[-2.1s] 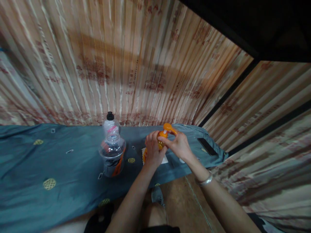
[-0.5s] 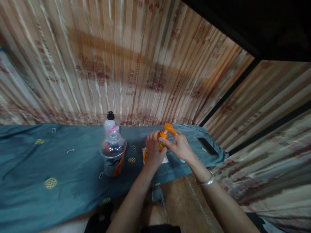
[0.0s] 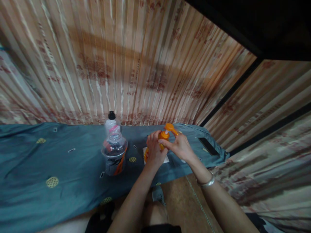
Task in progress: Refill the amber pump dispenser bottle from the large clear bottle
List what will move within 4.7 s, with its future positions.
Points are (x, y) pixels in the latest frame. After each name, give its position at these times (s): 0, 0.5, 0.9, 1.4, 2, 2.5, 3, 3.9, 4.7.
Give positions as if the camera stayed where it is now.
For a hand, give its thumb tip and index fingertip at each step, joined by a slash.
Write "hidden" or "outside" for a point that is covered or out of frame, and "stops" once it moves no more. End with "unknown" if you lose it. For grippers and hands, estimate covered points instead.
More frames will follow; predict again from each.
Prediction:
amber dispenser bottle: (157, 148) (157, 147) (159, 144) (154, 144) (145, 146) (141, 146) (144, 146) (147, 146) (148, 146)
orange pump head: (169, 127) (169, 128) (168, 126) (160, 122) (150, 120) (145, 121) (146, 123) (151, 125) (153, 125)
white tissue: (163, 159) (163, 159) (163, 159) (163, 159) (157, 154) (154, 160) (160, 149) (158, 137) (159, 137)
left hand: (165, 143)/(161, 132) (164, 144)/(160, 132) (165, 152)/(151, 134) (161, 155)/(146, 137) (152, 154)/(138, 138) (148, 154)/(132, 138) (151, 155)/(136, 138) (157, 153)/(142, 138) (150, 152)/(145, 143)
right hand: (159, 138)/(161, 130) (158, 137)/(161, 131) (155, 146)/(162, 135) (149, 146)/(156, 134) (156, 149)/(159, 146) (154, 155)/(154, 155) (159, 143)/(161, 147) (158, 150)/(155, 139) (154, 152)/(158, 138)

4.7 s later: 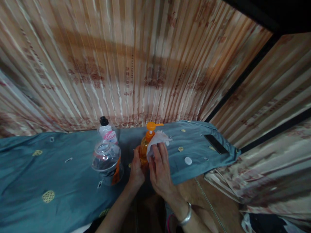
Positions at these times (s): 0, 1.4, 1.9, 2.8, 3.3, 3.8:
amber dispenser bottle: (147, 150) (146, 148) (147, 146) (144, 149) (142, 147) (147, 143)
orange pump head: (151, 127) (147, 126) (153, 125) (143, 136) (143, 132) (155, 124)
white tissue: (157, 141) (159, 135) (161, 135) (155, 142) (159, 151) (160, 159)
left hand: (150, 158)/(144, 148) (150, 157)/(139, 143) (149, 154)/(141, 141) (149, 156)/(139, 145) (149, 153)/(137, 142) (146, 153)/(140, 142)
right hand: (152, 159)/(154, 143) (150, 154)/(156, 137) (154, 151)/(159, 137) (156, 149)/(152, 142) (160, 159)/(157, 151) (137, 154)/(156, 132)

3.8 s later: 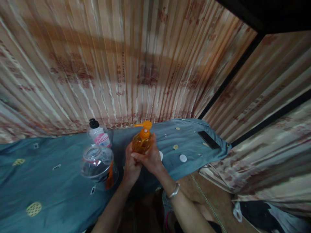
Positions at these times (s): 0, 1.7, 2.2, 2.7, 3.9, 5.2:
amber dispenser bottle: (141, 144) hidden (161, 124) (162, 128) stops
orange pump head: (147, 126) hidden (169, 106) (169, 108) stops
left hand: (141, 154)/(134, 143) (154, 154)/(151, 144) (142, 175)/(141, 163) (138, 176)/(137, 164) (114, 207)/(117, 199) (132, 203)/(136, 193)

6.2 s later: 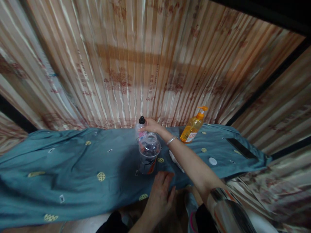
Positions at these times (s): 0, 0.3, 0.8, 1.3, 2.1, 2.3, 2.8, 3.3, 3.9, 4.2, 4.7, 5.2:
small clear bottle with pink label: (142, 131) (151, 131) (175, 153) (172, 163) (171, 165) stops
black bottle cap: (142, 120) (154, 120) (182, 141) (178, 152) (185, 153) stops
left hand: (171, 186)/(175, 175) (173, 186)/(178, 176) (172, 179)/(160, 160) (171, 173)/(163, 159) (174, 175)/(168, 162) stops
right hand: (136, 132)/(139, 124) (148, 130)/(151, 126) (173, 152)/(174, 146) (172, 164)/(171, 148) (176, 160)/(176, 152) (175, 163)/(175, 147) (175, 163)/(177, 148) (174, 161)/(178, 151) (178, 160)/(176, 151) (173, 160)/(178, 149) (175, 160)/(179, 150) (174, 161)/(180, 152)

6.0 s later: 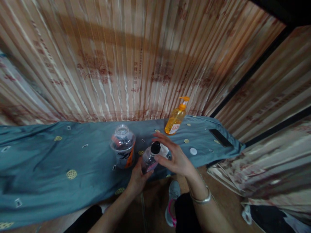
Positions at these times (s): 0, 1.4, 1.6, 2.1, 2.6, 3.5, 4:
small clear bottle with pink label: (150, 159) (151, 159) (150, 159) (151, 159) (159, 158) (161, 139) (161, 139)
black bottle cap: (155, 148) (181, 144) (181, 147) (182, 150) stops
left hand: (152, 169)/(148, 155) (152, 169)/(147, 158) (152, 169)/(147, 157) (151, 170)/(146, 157) (155, 171)/(147, 151) (124, 161)/(94, 147) (131, 159)/(117, 148)
right hand: (152, 157)/(150, 143) (180, 147)/(177, 142) (181, 150)/(179, 147) (172, 154)/(171, 141) (155, 170)/(155, 161) (159, 151)/(162, 142) (160, 154)/(162, 143)

